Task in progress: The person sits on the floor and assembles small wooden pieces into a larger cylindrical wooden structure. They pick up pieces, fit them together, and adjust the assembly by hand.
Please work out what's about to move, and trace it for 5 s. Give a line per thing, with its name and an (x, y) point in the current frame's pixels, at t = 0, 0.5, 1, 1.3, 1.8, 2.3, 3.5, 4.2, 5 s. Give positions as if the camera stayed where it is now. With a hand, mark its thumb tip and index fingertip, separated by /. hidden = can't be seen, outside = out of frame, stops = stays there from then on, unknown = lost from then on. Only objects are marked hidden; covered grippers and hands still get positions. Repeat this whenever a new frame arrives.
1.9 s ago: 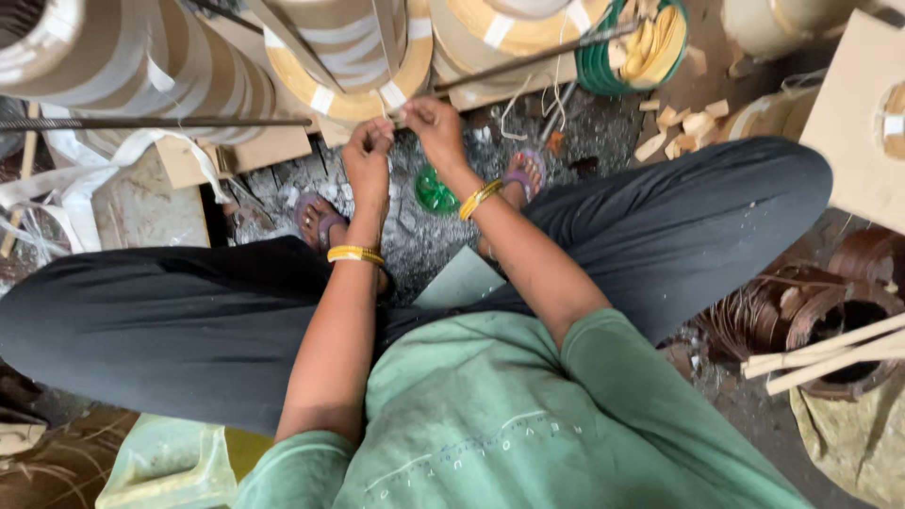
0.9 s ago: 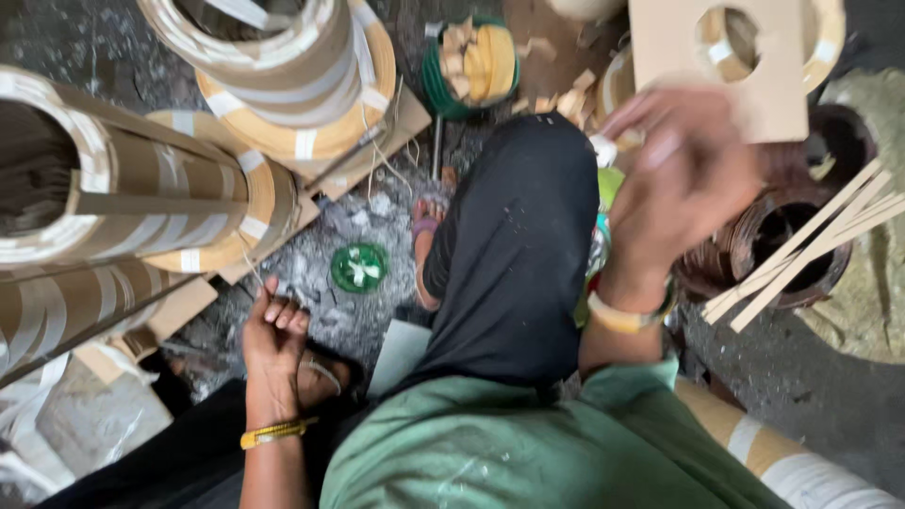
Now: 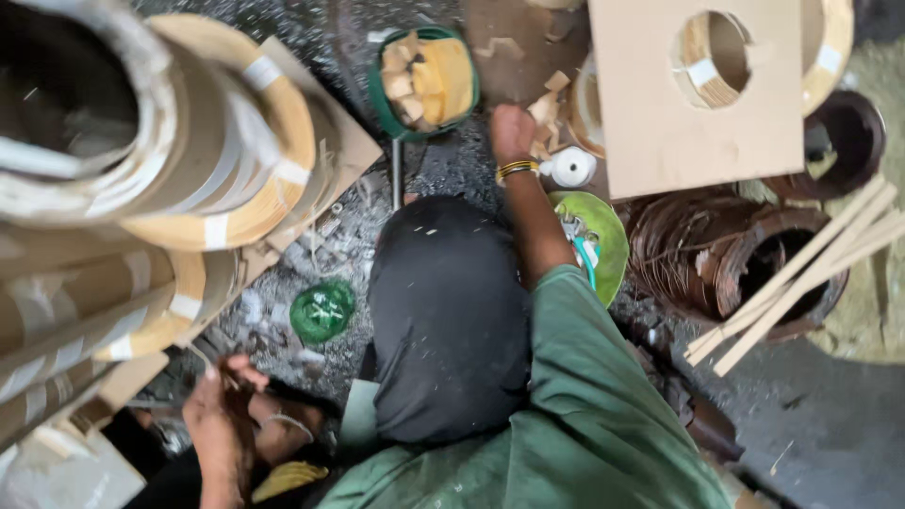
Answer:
thin white lead wire: (201, 355) (215, 309) (225, 292) (230, 294) (271, 282) (269, 285) (257, 291) (265, 286) (269, 289)
folded brown paper strip: (537, 139) (667, 155) (282, 287) (284, 283) (245, 267) (227, 267) (199, 284) (210, 276) (215, 276)
left hand: (213, 367)/(244, 361) (238, 325)/(252, 312) (234, 288)/(247, 279) (230, 289)/(243, 278) (229, 292)/(228, 272) (224, 290)/(223, 277) (195, 287)/(190, 287) (205, 280)/(198, 283) (207, 277)/(208, 281)
right hand: (501, 98)/(500, 102) (696, 154)/(675, 128) (283, 293)/(265, 268) (285, 292)/(271, 275) (229, 288)/(219, 278) (210, 287)/(198, 277) (207, 282)/(187, 279) (217, 277)/(200, 275) (227, 274)/(195, 275)

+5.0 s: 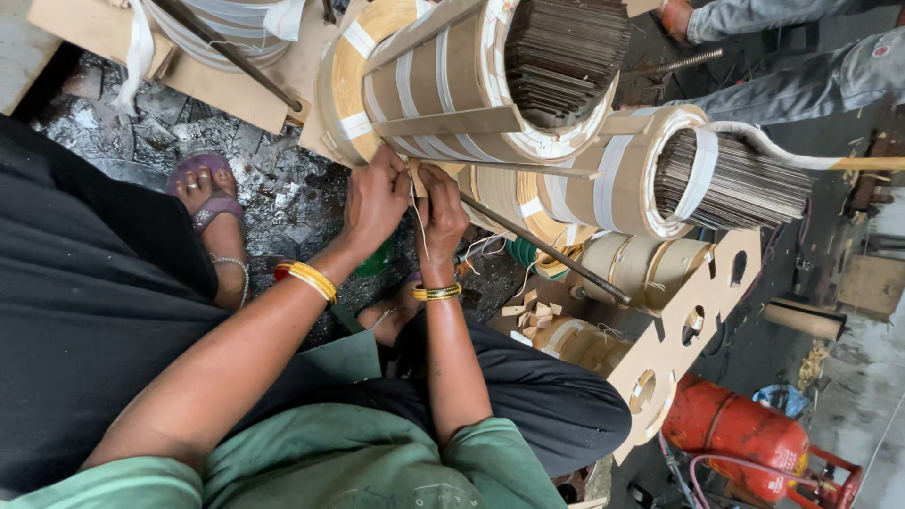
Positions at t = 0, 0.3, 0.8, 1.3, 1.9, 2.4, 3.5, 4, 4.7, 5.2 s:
thin white lead wire: (421, 226) (423, 222) (417, 223) (420, 227) (430, 223) (419, 231) (415, 219) (407, 218) (405, 219) (394, 209)
folded brown paper strip: (417, 180) (416, 177) (408, 178) (409, 178) (411, 182) (408, 190) (402, 180) (398, 178) hidden hidden
left hand: (406, 169)/(399, 169) (405, 171)/(397, 166) (393, 165)/(399, 160) (393, 167)/(405, 155) (390, 175)/(401, 163) (392, 183)/(402, 172) (385, 176)/(392, 168) (382, 173)/(390, 163) (386, 172)/(389, 167) (139, 34)/(129, 21)
right hand: (427, 192)/(424, 169) (424, 187)/(420, 166) (416, 188)/(415, 165) (415, 183)/(418, 165) (413, 177)/(418, 164) (414, 183)/(418, 173) (409, 174)/(412, 164) (405, 178)/(409, 161) (409, 169)/(409, 163) (407, 179)/(402, 157)

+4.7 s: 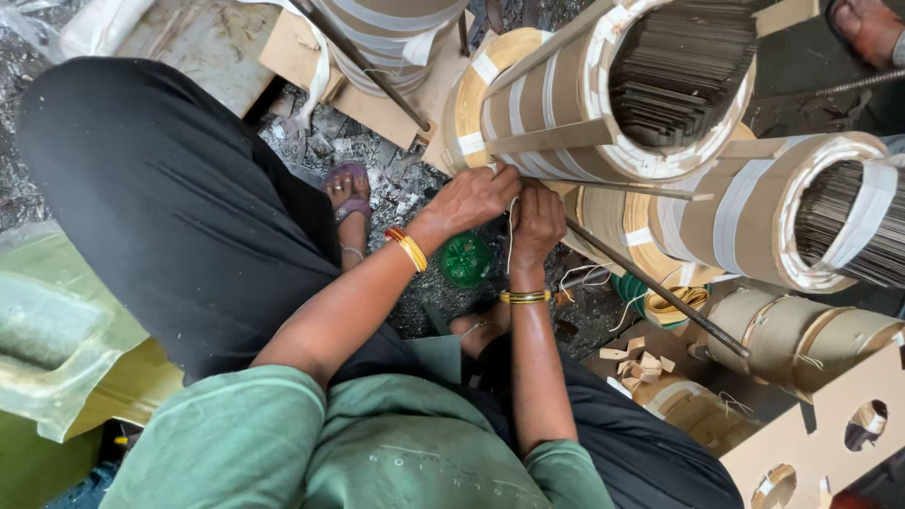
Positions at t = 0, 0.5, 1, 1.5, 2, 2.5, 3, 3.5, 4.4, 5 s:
stack of cardboard spacers: (331, 86) (331, 86) (331, 86) (331, 86) (330, 96) (329, 107) (488, 314) (471, 309) (456, 326) (475, 243)
small cardboard spacer: hidden hidden hidden hidden hidden hidden hidden hidden (506, 326) (489, 272)
left hand: (500, 193)/(504, 188) (325, 71)/(321, 61) (287, 28)/(285, 22) outside outside outside (491, 305)/(519, 250) (482, 322)/(493, 247) (487, 330)/(496, 315) (499, 262)/(510, 232)
right hand: (523, 192)/(524, 185) (519, 201)/(517, 179) (393, 170)/(381, 144) (348, 117)/(315, 76) (255, 22)/outside (319, 129)/(307, 69) (471, 327)/(497, 283) (466, 350)/(516, 281) (488, 339)/(512, 300) (492, 275)/(495, 266)

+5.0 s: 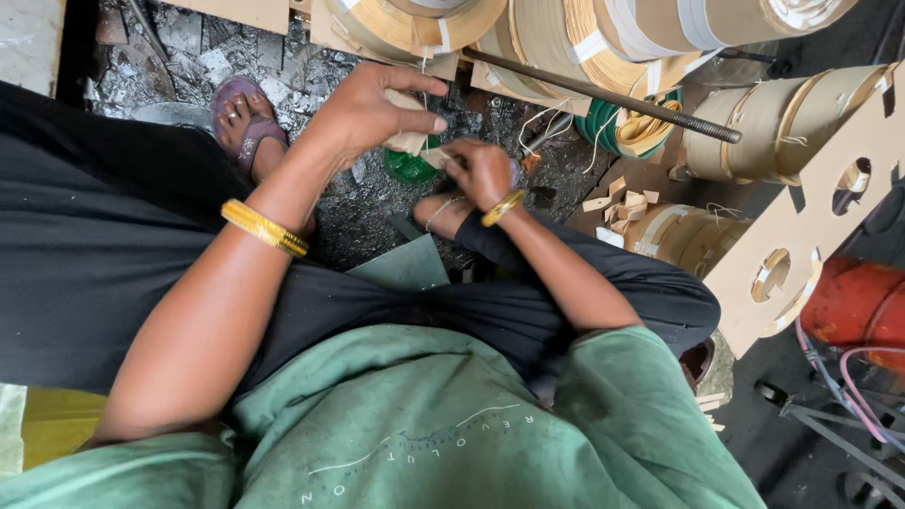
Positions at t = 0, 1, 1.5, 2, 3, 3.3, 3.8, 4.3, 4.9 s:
stack of cardboard spacers: (404, 123) hidden hidden (385, 89) (402, 167) (386, 171) hidden hidden hidden
small cardboard spacer: (437, 157) (477, 70) (455, 31) stops
small cardboard spacer: hidden hidden hidden hidden (446, 144) (428, 165) (404, 135) (448, 121) outside
left hand: (437, 135)/(439, 95) (375, 96)/(407, 34) (378, 89)/(408, 37) (414, 87)/(415, 53) (440, 145)/(446, 151) (414, 163)/(407, 154) (370, 145)/(370, 137) (386, 174)/(389, 163) (392, 194)/(394, 183)
right hand: (441, 159)/(441, 148) (478, 94)/(485, 86) (454, 49)/(461, 58) (460, 72)/(463, 43) (445, 173)/(451, 120) (442, 164)/(436, 146) (408, 137)/(400, 124) (463, 129)/(454, 109) (379, 11)/(381, 4)

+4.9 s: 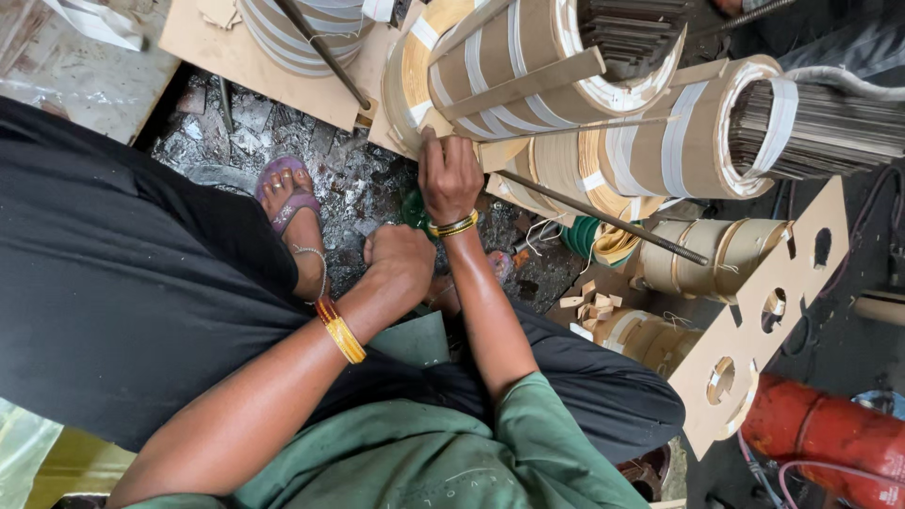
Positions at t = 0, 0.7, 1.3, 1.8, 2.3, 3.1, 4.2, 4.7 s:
stack of cardboard spacers: hidden (407, 182) (452, 248) (427, 258) (384, 198) hidden hidden hidden
small cardboard spacer: hidden hidden (472, 244) (464, 242) (427, 209) (486, 224) (460, 56) (462, 26)
left hand: (404, 276)/(406, 266) (438, 188)/(440, 124) (470, 246)/(471, 168) (460, 246)/(462, 255) (385, 217)/(373, 181) (477, 295)/(482, 273) (461, 320)/(452, 319) (477, 273)/(485, 273)
right hand: (428, 133)/(432, 128) (447, 177)/(467, 136) (455, 271)/(467, 216) (461, 269)/(465, 223) (433, 207)/(430, 199) (501, 238)/(498, 210) (465, 40)/(447, 35) (463, 32)/(436, 0)

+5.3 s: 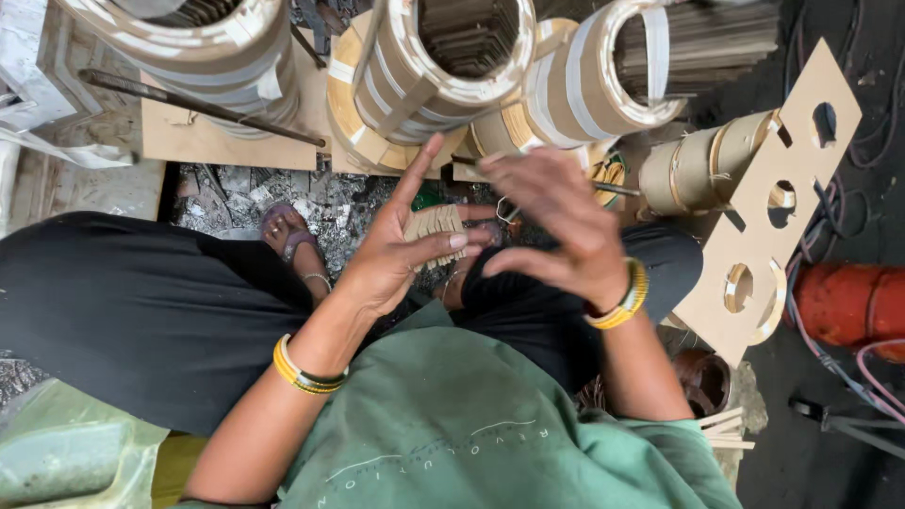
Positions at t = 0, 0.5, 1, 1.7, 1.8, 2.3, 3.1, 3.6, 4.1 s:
stack of cardboard spacers: (436, 233) (448, 279) (407, 304) (211, 153) (210, 151) (204, 142) (360, 151) hidden hidden
small cardboard spacer: hidden (476, 271) (450, 287) (410, 211) (412, 214) (445, 219) (508, 224) (449, 134) (412, 78)
left hand: (464, 241)/(438, 139) (464, 272)/(457, 196) (443, 295)/(453, 301) (255, 150)/(210, 123) (258, 148)/(210, 123) (255, 149)/(188, 111) (465, 226)/(494, 201) outside (402, 63)/(417, 63)
right hand: (496, 265)/(508, 178) (479, 289)/(477, 245) (459, 283)/(450, 272) (409, 210)/(409, 205) (412, 216)/(411, 203) (449, 222)/(449, 206) (513, 233)/(530, 220) (473, 261)/(469, 229) (458, 255)/(451, 225)

